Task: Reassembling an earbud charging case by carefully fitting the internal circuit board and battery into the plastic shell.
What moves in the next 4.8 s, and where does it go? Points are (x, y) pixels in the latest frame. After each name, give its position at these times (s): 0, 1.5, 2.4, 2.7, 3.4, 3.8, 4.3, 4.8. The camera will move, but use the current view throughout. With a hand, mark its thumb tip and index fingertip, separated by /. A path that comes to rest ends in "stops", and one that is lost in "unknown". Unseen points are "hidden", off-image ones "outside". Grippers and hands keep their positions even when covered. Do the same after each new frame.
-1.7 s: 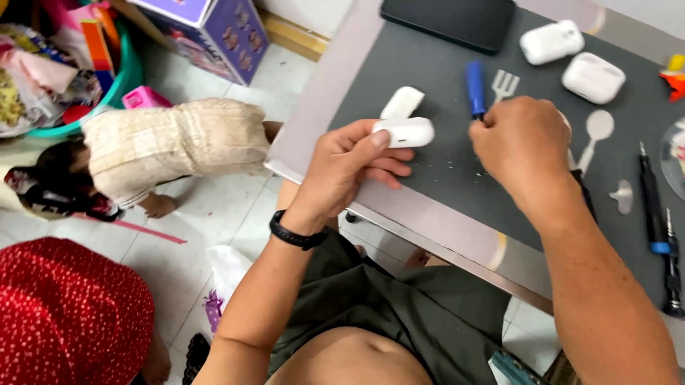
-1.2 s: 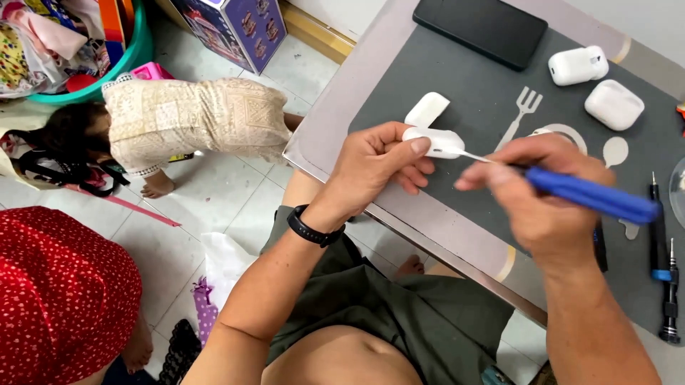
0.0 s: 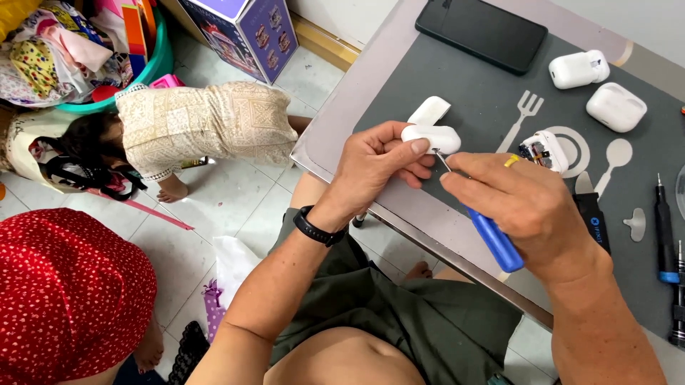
blue-handled screwdriver: (478, 214) (581, 164) (482, 195) (487, 190) (474, 204) (468, 213) (490, 210) (476, 210)
right hand: (475, 169)/(455, 184) (631, 141)/(550, 130) (461, 168)/(449, 175) (462, 165)/(448, 174) (457, 166)/(441, 175) (448, 172)/(434, 181) (471, 177)/(449, 182) (459, 172)/(444, 184)

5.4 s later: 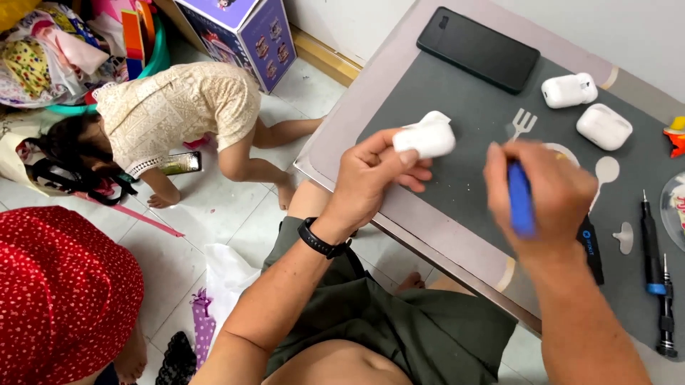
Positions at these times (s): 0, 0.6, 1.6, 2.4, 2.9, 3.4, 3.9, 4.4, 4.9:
white earbud charging case: (425, 141) (447, 167) (433, 181) (427, 172) (430, 169) (429, 172) (427, 167) (387, 207) (426, 168)
blue-handled screwdriver: (517, 176) (493, 156) stops
left hand: (414, 155)/(420, 136) (430, 196)/(436, 168) (419, 210)/(409, 170) (402, 162)/(414, 144) (411, 164)/(417, 146) (406, 169)/(412, 158) (425, 204)/(420, 149) (384, 237)/(383, 182) (422, 198)/(426, 138)
right hand: (503, 143)/(505, 156) (455, 176)/(463, 159) (434, 205)/(460, 176) (434, 203)/(472, 154) (444, 183)/(463, 132) (443, 182)/(460, 133) (443, 178)/(454, 133) (385, 231)/(398, 180) (423, 195)/(446, 133)

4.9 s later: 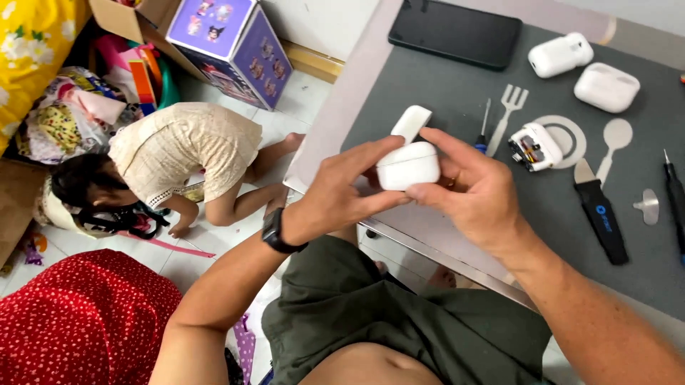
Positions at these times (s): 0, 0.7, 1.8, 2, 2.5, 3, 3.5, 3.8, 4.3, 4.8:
white earbud charging case: (408, 168) (409, 180) (404, 170) (406, 171) (380, 195) (399, 210) (397, 209) (396, 214) (379, 244) outside
left hand: (407, 199)/(400, 138) (410, 195)/(406, 154) (388, 172)/(400, 141) (387, 175)/(405, 147) (381, 212)/(390, 166) (406, 238)/(404, 189) (402, 232)/(397, 186) (398, 238)/(396, 186) (387, 164)/(387, 143) (493, 136)/(534, 136)
right hand: (411, 195)/(425, 128) (414, 183)/(426, 160) (424, 164)/(410, 159) (421, 168)/(411, 160) (382, 222)/(393, 189) (373, 231)/(401, 207) (378, 233)/(400, 203) (375, 234)/(397, 204) (379, 253)/(389, 235) (668, 104)/outside

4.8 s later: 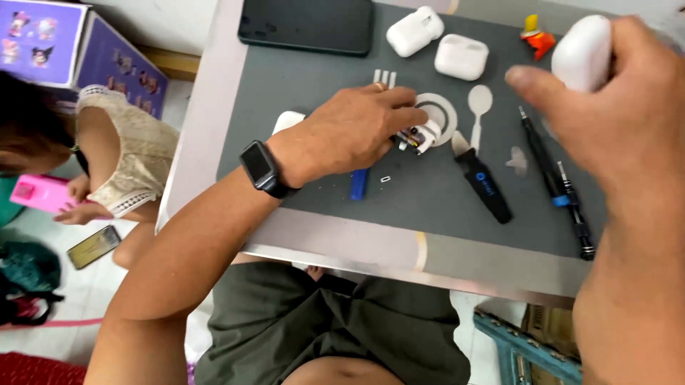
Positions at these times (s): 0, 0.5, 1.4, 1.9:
white earbud charging case: (582, 53) (490, 91) (496, 87) (496, 87)
earbud case insert with circuit board and battery: (417, 133) (415, 119) (415, 110) (408, 115)
left hand: (380, 129)/(417, 122) (401, 123)/(412, 104) (403, 115)/(410, 90) (399, 120)/(402, 105)
right hand: (516, 72)/(589, 75) (466, 110)/(510, 92) (431, 113)/(421, 92) (433, 108)/(422, 109)

